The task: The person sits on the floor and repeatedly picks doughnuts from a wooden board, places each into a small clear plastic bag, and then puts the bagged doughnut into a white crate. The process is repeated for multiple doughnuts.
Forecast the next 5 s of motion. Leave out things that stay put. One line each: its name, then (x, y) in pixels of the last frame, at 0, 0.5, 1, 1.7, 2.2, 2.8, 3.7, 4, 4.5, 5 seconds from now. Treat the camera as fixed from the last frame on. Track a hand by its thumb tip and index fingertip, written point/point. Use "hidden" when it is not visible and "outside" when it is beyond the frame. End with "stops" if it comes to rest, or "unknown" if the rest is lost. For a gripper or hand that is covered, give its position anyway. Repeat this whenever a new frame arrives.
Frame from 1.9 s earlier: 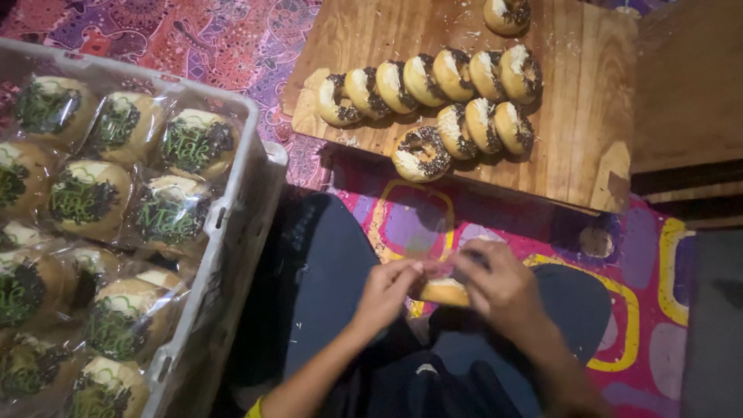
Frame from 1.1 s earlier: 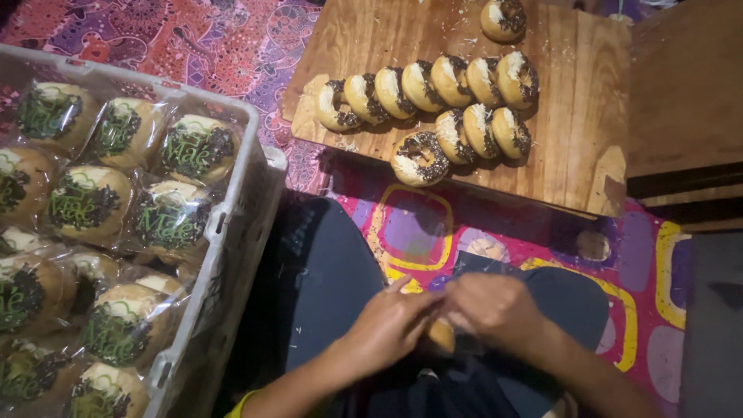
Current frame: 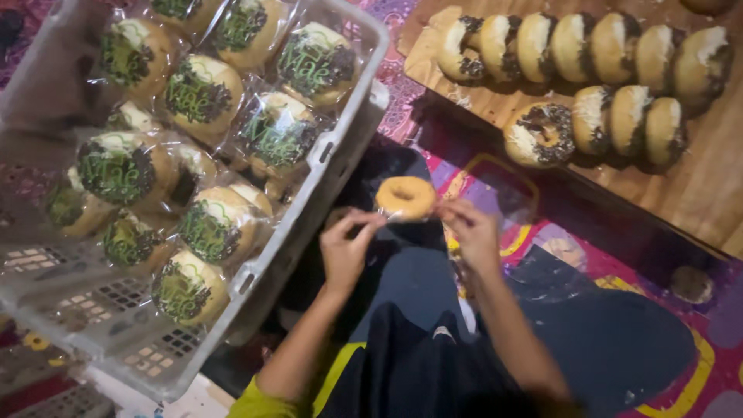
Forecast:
doughnut in clear bag: (405, 199) (397, 215) (193, 252) (153, 259) stops
chocolate and cheese doughnut: (664, 131) (664, 131) (664, 131) (664, 131) (664, 131) (664, 131) (680, 195) (595, 265) (551, 239) (518, 270)
clear bag with green logo: hidden hidden hidden (481, 216) (468, 208) (460, 201) (481, 197) (488, 202) (531, 223) (506, 262)
left hand: (377, 222)/(375, 215) (372, 226)/(365, 206) (184, 261)/(157, 220) (486, 198)/(490, 183) (467, 209)/(483, 184) (462, 157)/(481, 163) (481, 169)/(502, 169) (478, 175)/(503, 174) (553, 221)/(552, 203) (519, 241)/(519, 214)
right hand: (442, 217)/(439, 209) (419, 251)/(424, 223) (411, 298)/(417, 258) (501, 214)/(506, 205) (478, 198)/(489, 184) (609, 222)/(624, 191) (636, 186)/outside (568, 287)/(733, 294) (528, 262)/(680, 256) (568, 258)/(564, 248)

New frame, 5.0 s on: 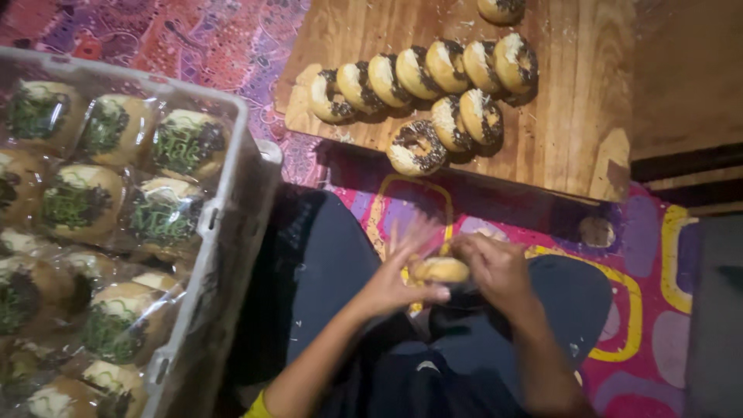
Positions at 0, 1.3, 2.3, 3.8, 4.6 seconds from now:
chocolate and cheese doughnut: (440, 271) (364, 303) (327, 320) (160, 157) (160, 157)
clear bag with green logo: (440, 267) (363, 303) (326, 321) (160, 157) (160, 157)
clear bag with green logo: hidden hidden hidden (402, 239) (361, 218)
left hand: (420, 246)/(413, 224) (328, 273)/(342, 272) (325, 342)/(317, 303) (398, 227)/(404, 199) (330, 204)/(350, 198)
right hand: (459, 245)/(453, 238) (375, 257)/(361, 257) (345, 333)/(336, 300) (402, 224)/(407, 218) (456, 114)/(516, 81)

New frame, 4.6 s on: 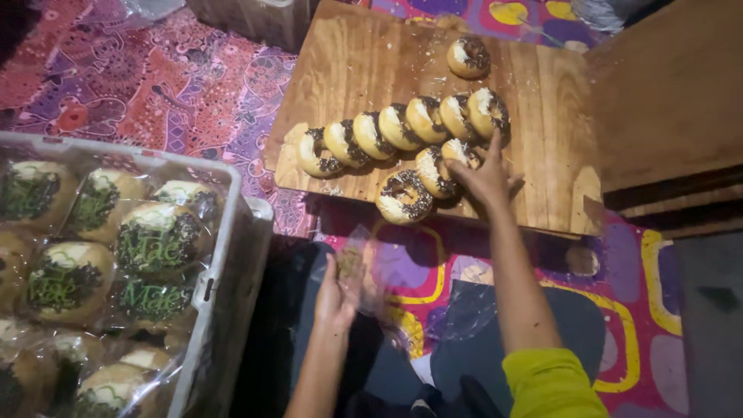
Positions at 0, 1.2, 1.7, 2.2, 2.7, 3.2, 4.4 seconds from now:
chocolate and cheese doughnut: (462, 159) (442, 306) (420, 288) (453, 343) (462, 378) (407, 412) (328, 387)
clear bag with green logo: (360, 269) (417, 287) (424, 285) (449, 328) (462, 369) (410, 405) (332, 383)
left hand: (327, 258)/(347, 249) (377, 270)/(391, 259) (425, 279)/(436, 269) (415, 304)/(420, 289) (444, 347)/(452, 343) (419, 390)/(428, 386) (338, 395)/(296, 350)
right hand: (447, 163)/(502, 128) (426, 333)/(513, 271) (442, 316)/(505, 261) (481, 299)/(474, 290) (459, 350)/(458, 331) (441, 378)/(423, 329) (365, 374)/(345, 354)

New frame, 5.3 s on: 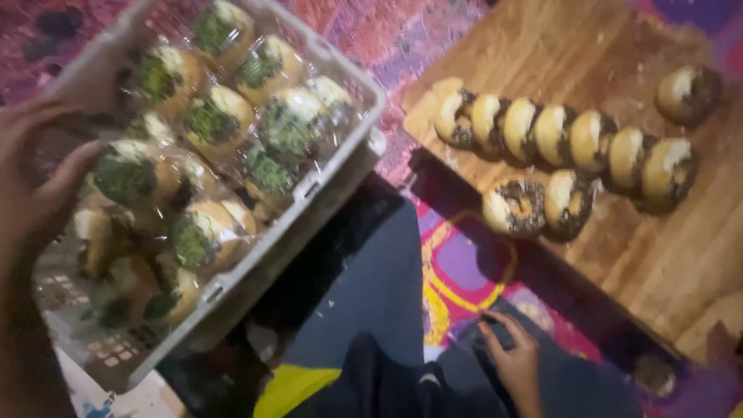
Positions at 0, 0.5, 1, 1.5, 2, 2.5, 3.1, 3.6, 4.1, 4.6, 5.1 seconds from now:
pack of clear plastic bags: hidden outside outside outside outside outside (670, 114) (495, 281) outside outside outside
stack of clear plastic bags: hidden hidden hidden hidden hidden hidden outside outside outside outside (558, 28)
right hand: (480, 321)/(486, 308) (629, 207)/(620, 196) (566, 115)/(579, 70) (585, 138)/(579, 109) (600, 120)/(586, 100) (568, 120)/(592, 74) (701, 222)/outside (504, 309)/(509, 298) (555, 284)/(554, 265) (585, 179)/(589, 176) (588, 165)/(596, 166)

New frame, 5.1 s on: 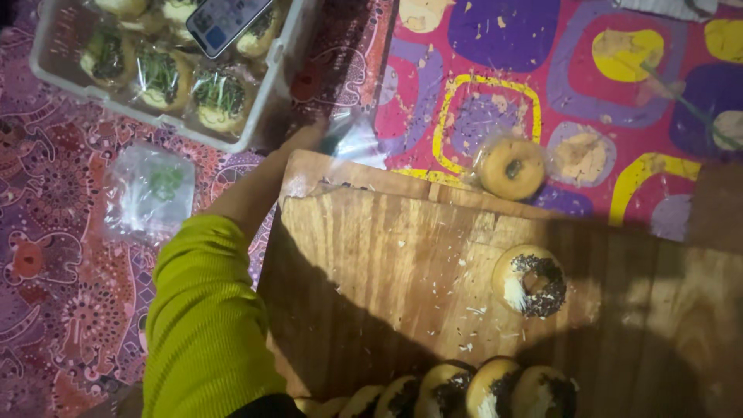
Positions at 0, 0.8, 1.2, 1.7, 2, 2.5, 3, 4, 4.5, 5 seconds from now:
stack of clear plastic bags: (351, 139) outside outside outside outside outside outside outside outside outside
left hand: (330, 152)/(332, 134) outside outside outside outside outside outside outside outside outside/(433, 408)
right hand: (468, 270)/(481, 256) outside outside outside outside outside outside outside outside outside

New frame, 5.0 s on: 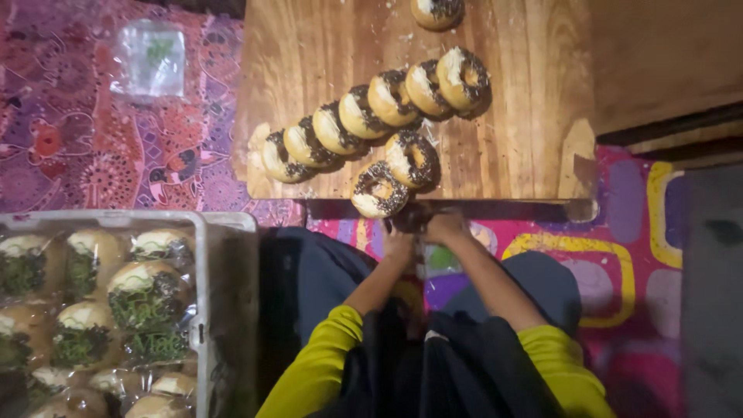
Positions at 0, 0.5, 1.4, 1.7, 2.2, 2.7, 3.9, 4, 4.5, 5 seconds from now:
chocolate and cheese doughnut: (412, 159) (412, 159) (412, 159) (412, 159) (412, 159) (412, 159) (491, 158) (491, 157) (516, 141) (488, 181)
clear bag with green logo: hidden (356, 268) (319, 282) (319, 282) (321, 277) (316, 279) (313, 279) (313, 279) (318, 268) (394, 182)
left hand: (422, 258)/(416, 222) (339, 247)/(358, 247) (312, 263)/(330, 269) (312, 263)/(332, 268) (315, 262)/(335, 266) (310, 262)/(330, 264) (309, 259)/(328, 261) (309, 260)/(327, 261) (310, 253)/(331, 250) (361, 160)/(390, 152)
right hand: (425, 235)/(429, 223) (397, 283)/(395, 254) (447, 159)/(456, 136) (414, 138)/(412, 128) (426, 160)/(419, 142) (417, 179)/(399, 163) (467, 180)/(534, 146) (468, 181)/(540, 144) (483, 160)/(566, 163) (464, 202)/(569, 177)

